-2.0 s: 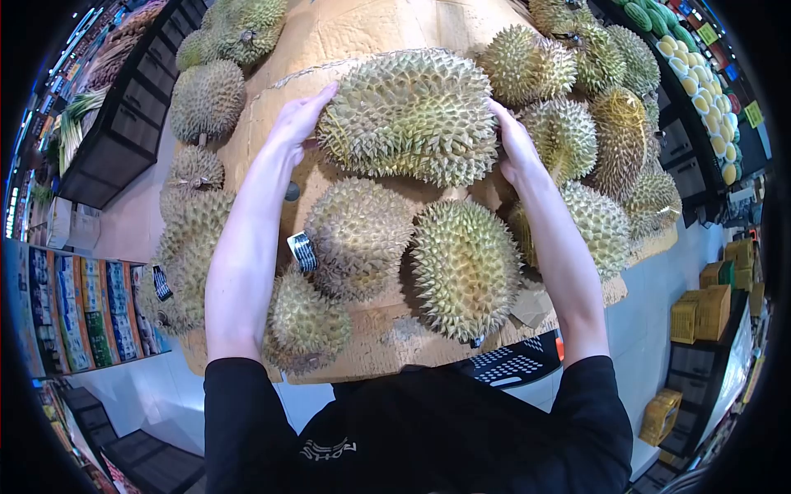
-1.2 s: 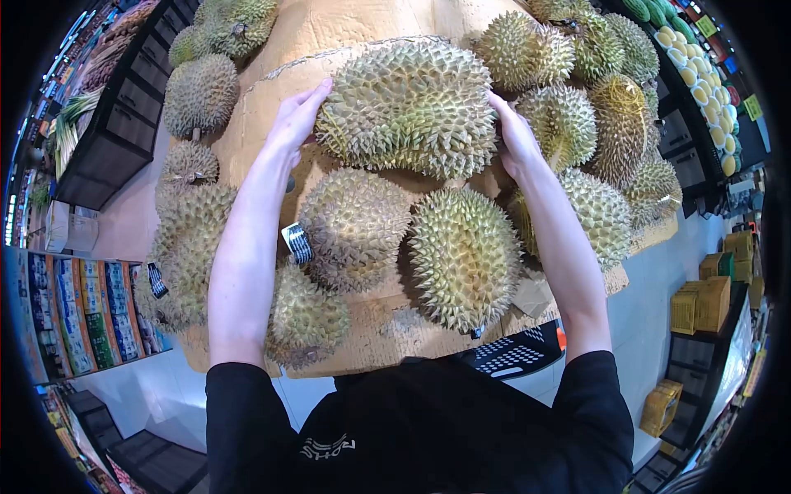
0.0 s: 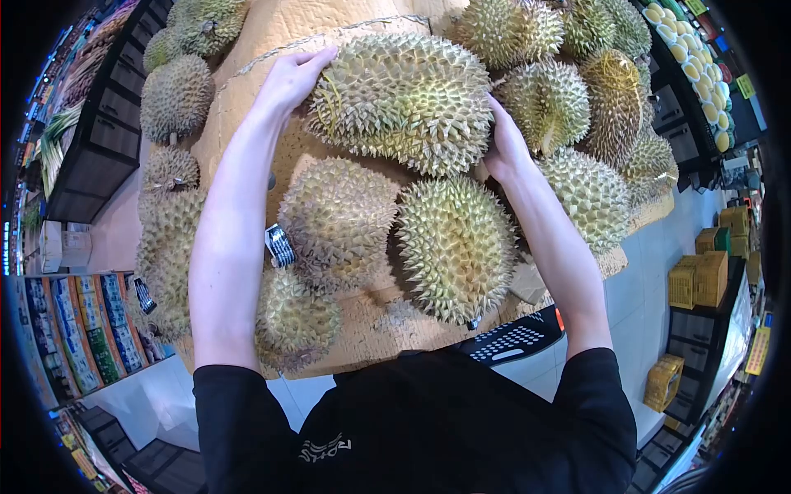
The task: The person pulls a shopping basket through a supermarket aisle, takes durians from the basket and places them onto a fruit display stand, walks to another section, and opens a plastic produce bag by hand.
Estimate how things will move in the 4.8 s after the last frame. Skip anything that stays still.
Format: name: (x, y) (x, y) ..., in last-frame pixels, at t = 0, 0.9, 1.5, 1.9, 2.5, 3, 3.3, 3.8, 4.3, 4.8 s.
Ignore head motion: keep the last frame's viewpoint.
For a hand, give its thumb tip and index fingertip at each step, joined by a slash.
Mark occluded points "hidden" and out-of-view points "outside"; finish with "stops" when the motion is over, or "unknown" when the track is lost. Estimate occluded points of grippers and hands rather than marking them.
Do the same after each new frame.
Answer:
large elongated green durian: (400, 103) (405, 106) (406, 105) (409, 106) (409, 119) stops
left hand: (338, 49)/(328, 59) (351, 45)/(339, 62) (346, 47)/(329, 65) (329, 62)/(306, 57) (406, 421)/(414, 400) (345, 404)/(351, 401) (346, 421)/(353, 420) (394, 399)/(396, 395) (472, 415)/(466, 412) (482, 419)/(479, 417)
right hand: (484, 93)/(464, 97) (489, 102)/(464, 105) (499, 129)/(483, 134) (481, 148)/(493, 135) (528, 226)/(525, 196) (445, 410)/(445, 396) (469, 416)/(470, 403) (552, 382)/(557, 370) (596, 305)/(604, 293) (582, 306)/(585, 301)

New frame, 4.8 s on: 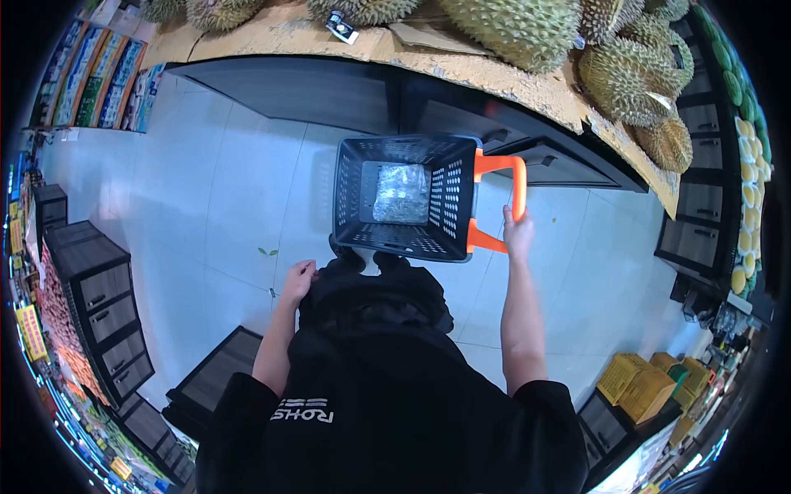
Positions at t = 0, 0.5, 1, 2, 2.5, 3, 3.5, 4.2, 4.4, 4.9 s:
black shopping basket with orange handle: (404, 198) (347, 191) (294, 188) (235, 172) (227, 162) (208, 156) (186, 151) (173, 129) (173, 118) (171, 100)
left hand: (314, 262)/(316, 263) (303, 259)/(307, 257) (268, 254)/(274, 252) (249, 193)/(255, 200) (239, 182)/(248, 188) (209, 172)/(216, 184) (173, 169)/(180, 180) (147, 157)/(150, 166) (144, 149)/(148, 157) (139, 129)/(142, 137)
right hand: (506, 207)/(515, 210) (426, 200)/(435, 203) (346, 192)/(355, 193) (240, 159)/(247, 147) (228, 163)/(238, 156) (197, 155)/(211, 149) (171, 156)/(183, 150) (149, 149)/(163, 150) (145, 140)/(157, 141) (140, 118)/(150, 122)

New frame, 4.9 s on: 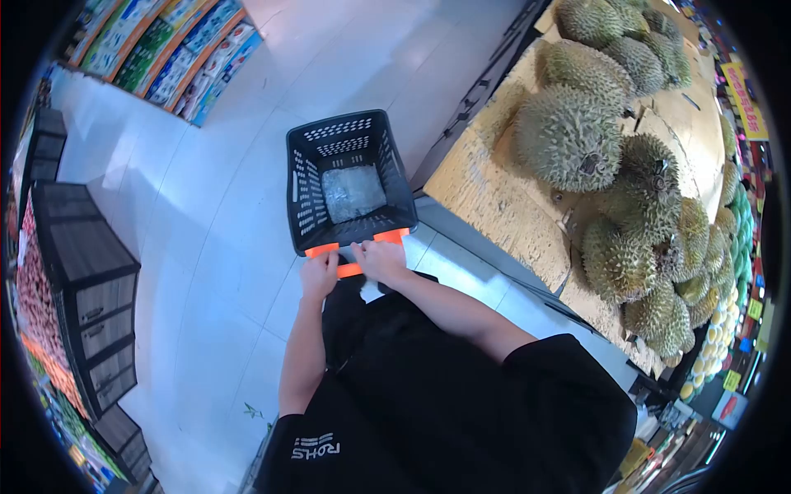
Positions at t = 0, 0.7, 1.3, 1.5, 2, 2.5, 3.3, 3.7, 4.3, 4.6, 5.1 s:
black shopping basket with orange handle: (350, 183) (345, 109) (373, 72) (390, 57) (421, 30) (433, 6) outside outside outside outside outside
left hand: (334, 252)/(332, 261) (310, 154)/(306, 164) (325, 104)/(315, 113) (337, 80)/(329, 89) (372, 46)/(368, 53) (401, 16)/(389, 24) (416, 9)/(401, 9) outside outside outside outside
right hand: (355, 245)/(368, 255) (331, 156)/(338, 172) (344, 107)/(346, 126) (357, 82)/(360, 101) (395, 42)/(396, 58) (415, 19)/(415, 32) (436, 7)/(437, 17) outside/(452, 6) outside outside outside

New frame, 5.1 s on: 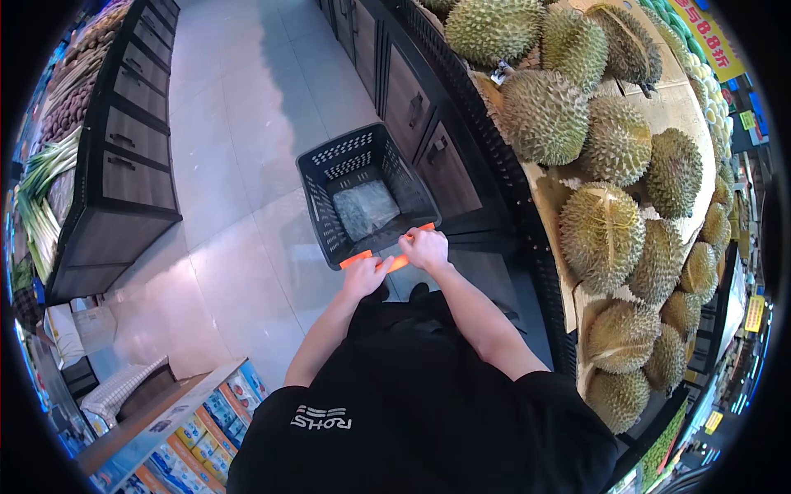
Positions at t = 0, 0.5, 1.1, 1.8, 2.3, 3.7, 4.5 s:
black shopping basket with orange handle: (366, 196) (360, 183) (354, 159) (347, 133) (335, 109) (305, 61) (290, 41)
left hand: (390, 260)/(379, 267) (383, 247)/(367, 247) (364, 200)/(353, 211) (347, 154)/(341, 166) (333, 109)/(326, 123) (304, 38)/(295, 51) (283, 17)/(274, 25)
right hand: (403, 237)/(411, 238) (392, 216)/(400, 217) (375, 179)/(386, 183) (368, 134)/(372, 137) (355, 92)/(358, 97) (321, 23)/(327, 30) (303, 3)/(307, 2)

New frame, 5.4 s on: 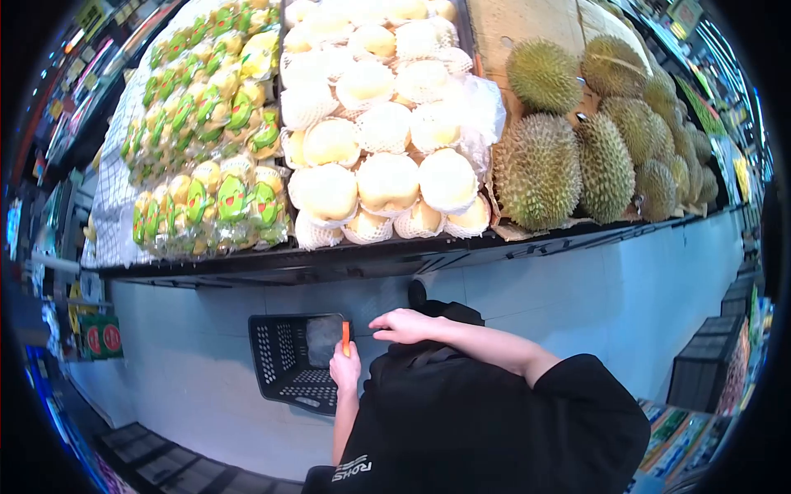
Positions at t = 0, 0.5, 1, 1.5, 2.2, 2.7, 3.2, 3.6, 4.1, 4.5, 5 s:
black shopping basket with orange handle: (300, 359) (292, 358) (283, 360) stops
clear plastic produce bag: (477, 117) (477, 117) (493, 80) (390, 221) (367, 288) (348, 288) (380, 317) (442, 325) (448, 350) (447, 335) (432, 331)
left hand: (351, 343)/(343, 341) (344, 340)/(337, 340) (323, 263)/(322, 261) (354, 257)/(347, 215) (263, 305)/(286, 297) (310, 298)/(324, 286) (351, 309)/(371, 298) (483, 354)/(468, 303) (457, 358)/(449, 358) (353, 333)/(362, 341) (298, 325)/(322, 330)
right hand: (377, 338)/(371, 325) (494, 116)/(509, 98) (551, 74)/(537, 63) (419, 178)/(411, 171) (474, 206)/(472, 199) (333, 367)/(329, 301) (407, 319)/(402, 307) (467, 344)/(464, 330) (479, 341)/(473, 347) (535, 298)/(530, 296) (550, 287)/(542, 286)

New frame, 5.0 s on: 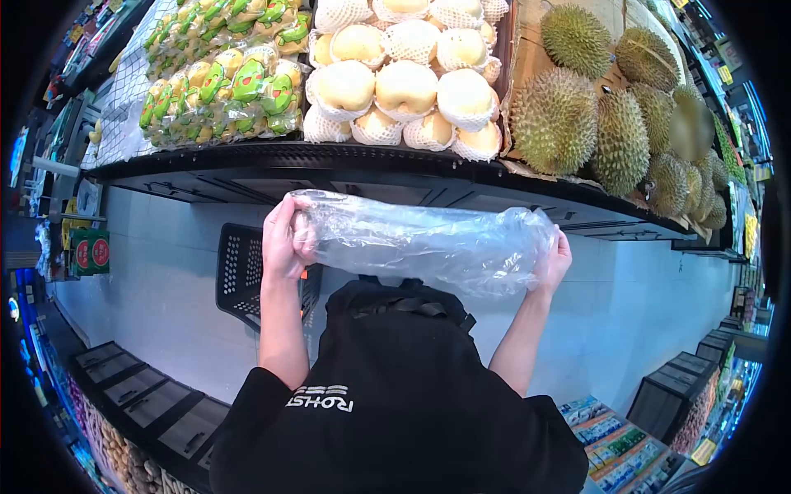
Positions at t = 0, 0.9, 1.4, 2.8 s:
clear plastic produce bag: (423, 243) (398, 237) (405, 249) (363, 256)
left hand: (285, 198)/(309, 206) (432, 279)/(436, 259) (360, 256)/(352, 256) (372, 269)/(382, 249)
right hand: (551, 228)/(543, 225) (451, 245)/(441, 251) (453, 242)/(444, 249) (415, 276)/(418, 272)

